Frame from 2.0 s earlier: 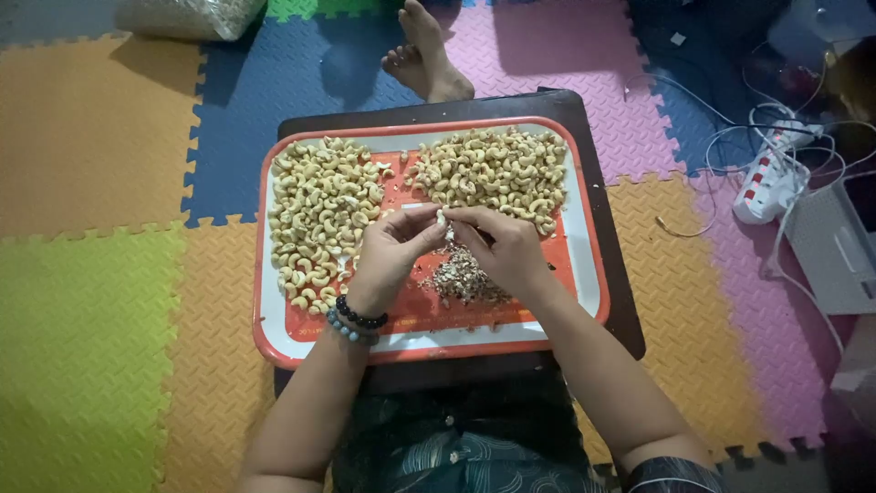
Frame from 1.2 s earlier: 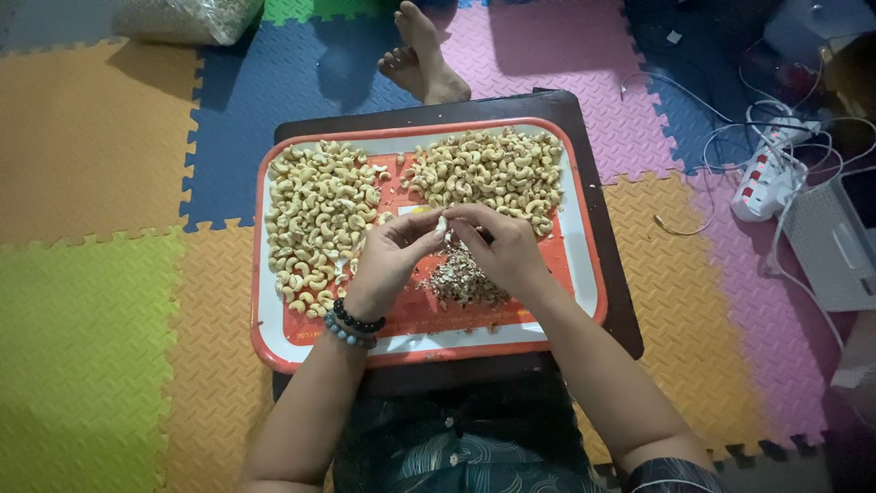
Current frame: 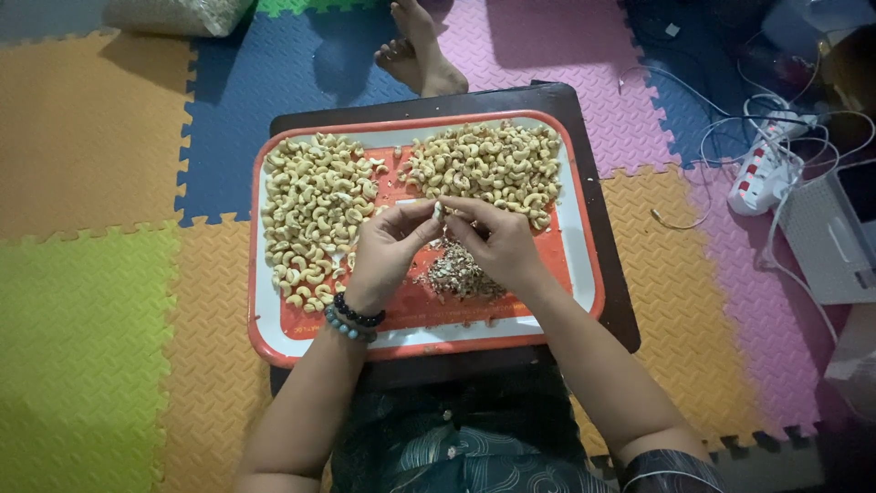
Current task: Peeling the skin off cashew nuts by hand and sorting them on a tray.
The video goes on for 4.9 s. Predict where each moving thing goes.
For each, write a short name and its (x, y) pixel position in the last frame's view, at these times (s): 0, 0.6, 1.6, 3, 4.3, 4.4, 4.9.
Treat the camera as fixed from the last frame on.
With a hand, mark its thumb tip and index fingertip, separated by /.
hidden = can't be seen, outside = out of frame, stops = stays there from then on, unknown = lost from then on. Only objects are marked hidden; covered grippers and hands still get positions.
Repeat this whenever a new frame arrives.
small black-handled peeling knife: (479, 229) (480, 228) (480, 232) (481, 230) (495, 238) (492, 239) (481, 232)

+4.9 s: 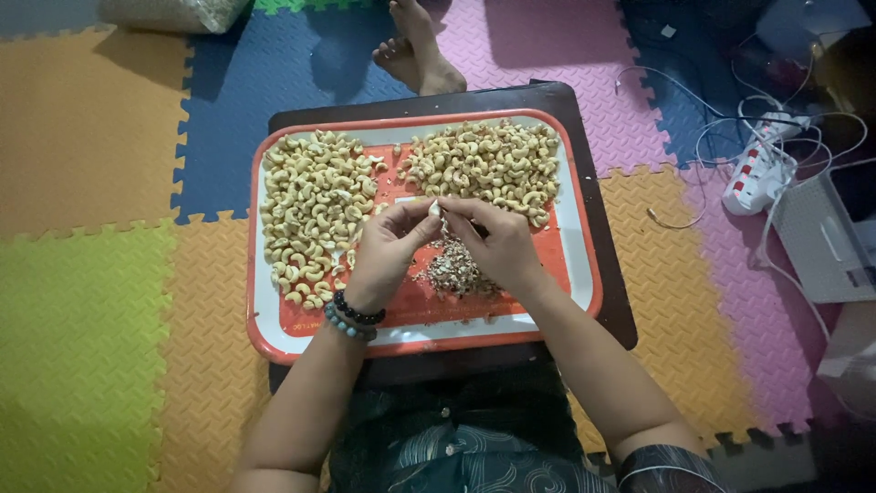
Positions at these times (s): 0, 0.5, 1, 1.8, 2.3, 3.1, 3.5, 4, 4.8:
left hand: (438, 216)/(437, 202) (437, 211)/(436, 195) (433, 209)/(436, 188) (435, 212)/(434, 194) (433, 214)/(434, 198) (431, 214)/(424, 194) (424, 208)/(421, 188) (432, 216)/(432, 199) (432, 212)/(433, 197)

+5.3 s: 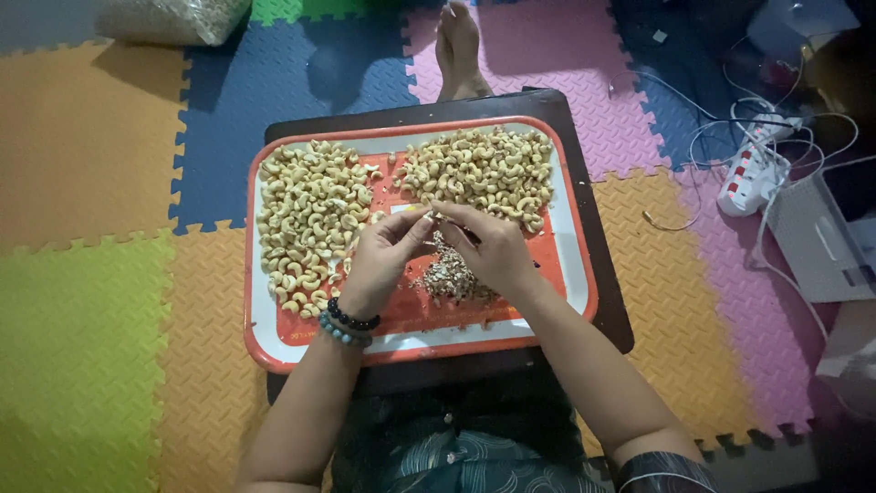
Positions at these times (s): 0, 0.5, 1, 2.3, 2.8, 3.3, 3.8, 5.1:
small black-handled peeling knife: (472, 237) (474, 234) (475, 234) (482, 242) (476, 242) (484, 243) (474, 244) (492, 221)
left hand: (429, 219)/(433, 208) (426, 217)/(433, 205) (425, 217)/(432, 202) (421, 219)/(428, 203) (421, 218)/(430, 203) (421, 221)/(430, 207) (424, 220)/(433, 207) (405, 208)/(411, 213)
right hand: (440, 223)/(432, 203) (444, 221)/(432, 198) (447, 219)/(435, 200) (441, 221)/(429, 207) (443, 230)/(432, 206) (446, 224)/(427, 212) (440, 230)/(432, 215) (464, 207)/(464, 176)

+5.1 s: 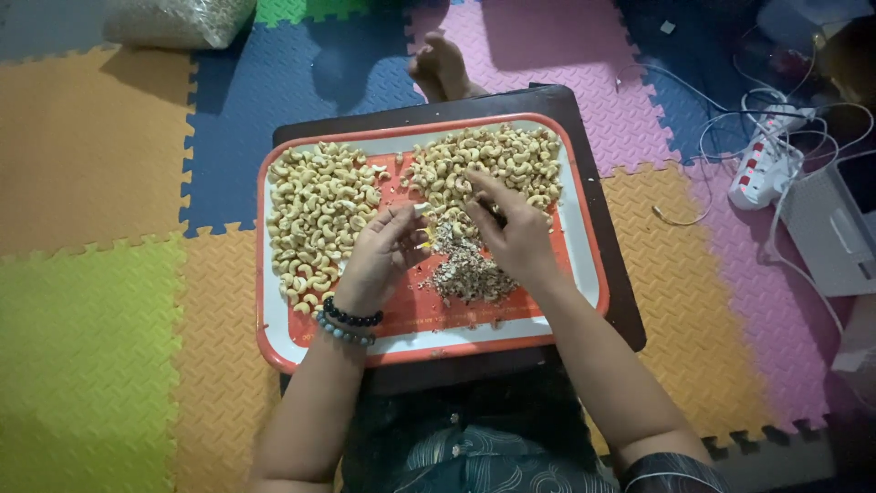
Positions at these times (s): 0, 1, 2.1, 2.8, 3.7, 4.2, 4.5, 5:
small black-handled peeling knife: (495, 218) (482, 228) (480, 235) (488, 239) (500, 221) (496, 213) (485, 227) (481, 226)
left hand: (408, 206)/(414, 211) (442, 230)/(442, 208) (425, 219)/(433, 205) (428, 225)/(432, 212) (424, 218)/(413, 199) (428, 229)/(438, 212) (440, 222)/(438, 212) (448, 227)/(448, 219)
right hand: (466, 204)/(466, 173) (448, 230)/(454, 175) (452, 218)/(437, 201) (447, 225)/(430, 207) (476, 198)/(465, 179) (473, 196)/(469, 172) (453, 221)/(456, 210) (448, 218)/(451, 216)

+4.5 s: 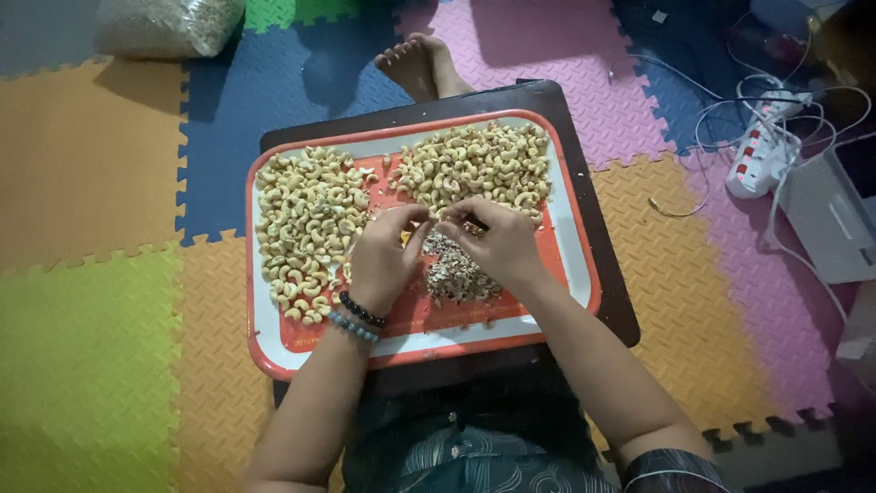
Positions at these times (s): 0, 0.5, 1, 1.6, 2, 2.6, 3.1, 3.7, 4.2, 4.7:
small black-handled peeling knife: (475, 227) (471, 227) (479, 219) (475, 222) (471, 231) (485, 220) (510, 230) (474, 224) stops
left hand: (431, 224)/(429, 214) (438, 228)/(438, 220) (433, 218)/(437, 212) (432, 222)/(432, 209) (432, 223)/(434, 219) (419, 218)/(425, 205) (392, 208)/(397, 192) (433, 231)/(438, 210) (429, 226)/(431, 212) (413, 213)/(422, 219)
right hand: (443, 222)/(446, 212) (438, 220)/(441, 218) (450, 211)/(447, 211) (436, 228)/(441, 207) (436, 230)/(441, 218) (461, 202)/(457, 170) (464, 212)/(461, 199) (440, 229)/(444, 208) (440, 228)/(442, 215) (444, 222)/(445, 186)

